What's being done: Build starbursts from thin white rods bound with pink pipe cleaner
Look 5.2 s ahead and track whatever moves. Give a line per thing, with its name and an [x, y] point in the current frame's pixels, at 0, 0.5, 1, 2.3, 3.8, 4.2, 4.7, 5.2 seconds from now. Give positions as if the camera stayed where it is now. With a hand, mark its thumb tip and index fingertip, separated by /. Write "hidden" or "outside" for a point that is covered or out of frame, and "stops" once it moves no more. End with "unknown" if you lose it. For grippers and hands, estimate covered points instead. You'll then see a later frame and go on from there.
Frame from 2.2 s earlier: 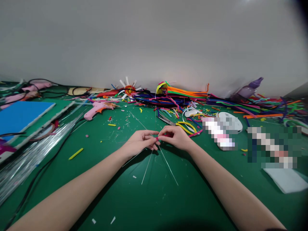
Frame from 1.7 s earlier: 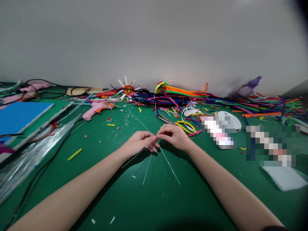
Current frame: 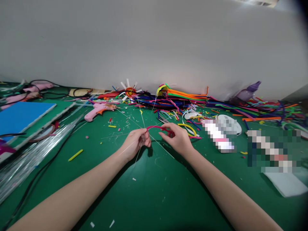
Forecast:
thin white rod starburst: [145, 131] [144, 130] [144, 130] [154, 137] [143, 132] [142, 134] [151, 143] [150, 135]
pink pipe cleaner: [166, 130] [157, 134] [161, 134] [168, 137] [159, 133] [156, 145] [154, 143] [155, 136]
left hand: [148, 129]/[147, 138] [146, 128]/[146, 136] [147, 129]/[147, 137] [156, 136]/[153, 147] [144, 132]/[140, 142] [144, 132]/[139, 142] [152, 137]/[147, 148] [151, 135]/[148, 146]
right hand: [161, 133]/[161, 128] [163, 135]/[156, 135] [162, 136]/[158, 134] [156, 137]/[154, 138] [169, 133]/[166, 138] [160, 147]/[160, 148] [154, 143]/[158, 140] [154, 137]/[164, 138]

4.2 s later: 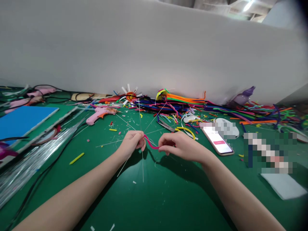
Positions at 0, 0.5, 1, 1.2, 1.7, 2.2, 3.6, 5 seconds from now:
thin white rod starburst: [142, 137] [152, 145] [151, 138] [150, 138] [152, 138] [153, 139] [150, 136] [151, 137]
pink pipe cleaner: [156, 148] [154, 146] [155, 138] [155, 139] [155, 138] [156, 139] [166, 151] [165, 156]
left hand: [145, 135]/[140, 144] [152, 140]/[147, 151] [151, 138]/[149, 149] [151, 137]/[149, 148] [152, 135]/[150, 147] [154, 137]/[152, 148] [151, 135]/[147, 145] [151, 137]/[147, 147]
right hand: [160, 149]/[160, 150] [154, 146]/[158, 143] [155, 140]/[164, 141] [155, 140]/[159, 140] [155, 140]/[157, 143] [155, 141]/[160, 144] [158, 136]/[158, 136] [158, 136]/[158, 140]

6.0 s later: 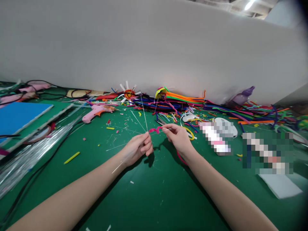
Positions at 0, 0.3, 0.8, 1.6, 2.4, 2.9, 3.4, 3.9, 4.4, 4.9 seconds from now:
thin white rod starburst: [147, 133] [146, 133] [142, 130] [148, 135] [152, 138] [143, 134] [145, 133] [147, 135] [146, 147] [144, 146]
pink pipe cleaner: [167, 136] [181, 141] [167, 134] stops
left hand: [149, 133]/[146, 144] [148, 132]/[144, 142] [145, 129]/[144, 141] [150, 133]/[148, 145] [152, 136]/[145, 148] [146, 133]/[138, 145] [146, 132]/[144, 144] [149, 134]/[147, 145] [152, 166]/[139, 156] [144, 158]/[126, 152]
right hand: [162, 129]/[161, 129] [182, 118]/[182, 118] [169, 126]/[168, 118] [153, 140]/[158, 147] [157, 140]/[169, 147] [169, 129]/[176, 137] [166, 131]/[163, 136] [177, 121]/[175, 122] [174, 125]/[171, 124] [174, 125]/[171, 125]

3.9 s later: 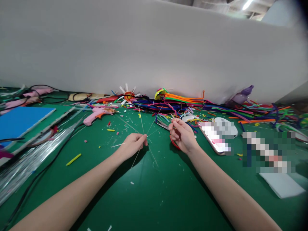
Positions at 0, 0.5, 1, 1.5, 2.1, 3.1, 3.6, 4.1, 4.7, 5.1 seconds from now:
thin white rod starburst: [145, 136] [144, 148] [141, 146] stops
thin translucent strand: hidden [165, 134] [165, 130] [157, 135] [156, 140] [157, 150] [155, 145] [159, 140] [153, 149] [154, 155]
left hand: [148, 135]/[146, 146] [151, 167]/[138, 156] [143, 159]/[126, 153] [136, 133]/[139, 121] [150, 148]/[148, 151] [146, 151]/[146, 157] [145, 148]/[141, 155] [143, 143]/[138, 148] [148, 149]/[143, 157] [149, 154]/[145, 165]
right hand: [175, 121]/[173, 122] [171, 125]/[168, 125] [171, 125]/[169, 125] [166, 137]/[161, 136] [164, 146]/[161, 142] [164, 150]/[169, 161] [165, 147]/[167, 152] [176, 141]/[178, 147] [160, 152]/[155, 146] [161, 160]/[155, 157]

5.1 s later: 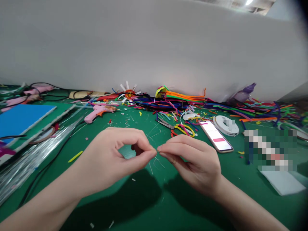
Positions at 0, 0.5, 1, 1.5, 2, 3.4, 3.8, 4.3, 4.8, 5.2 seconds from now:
thin translucent strand: [157, 151] [158, 137] [158, 130] [158, 135] [159, 140] [148, 125] [156, 138] [158, 139] [157, 142] [155, 144]
left hand: [152, 150]/[148, 161] [136, 139]/[128, 148] [131, 133]/[125, 140] [128, 141]/[124, 155] [127, 146]/[128, 154] [143, 128]/[141, 132] [154, 140]/[152, 144] [154, 140]/[155, 142] [154, 143]/[153, 148] [149, 144]/[147, 149]
right hand: [164, 157]/[158, 153] [180, 138]/[175, 139] [186, 130]/[183, 130] [188, 129]/[186, 128] [201, 128]/[197, 128] [197, 117]/[202, 103] [162, 142]/[156, 140] [165, 143]/[159, 144] [162, 148]/[159, 147] [161, 148]/[161, 150]

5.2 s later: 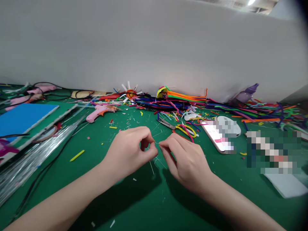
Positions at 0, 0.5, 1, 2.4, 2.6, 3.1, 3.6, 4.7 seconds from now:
thin translucent strand: [157, 144] [158, 143] [157, 144] [160, 140] [162, 143] [160, 143] [159, 145] [161, 152]
left hand: [151, 144]/[149, 149] [150, 143]/[147, 149] [149, 143]/[145, 149] [157, 143]/[155, 148] [159, 145]/[158, 149] [157, 144]/[157, 148] [154, 147]/[152, 152] [160, 154]/[152, 158]
right hand: [163, 148]/[163, 150] [166, 148]/[163, 151] [167, 150]/[165, 153] [167, 145]/[164, 144] [165, 147]/[163, 150] [166, 148]/[162, 149] [167, 152]/[165, 153] [168, 158]/[167, 162]

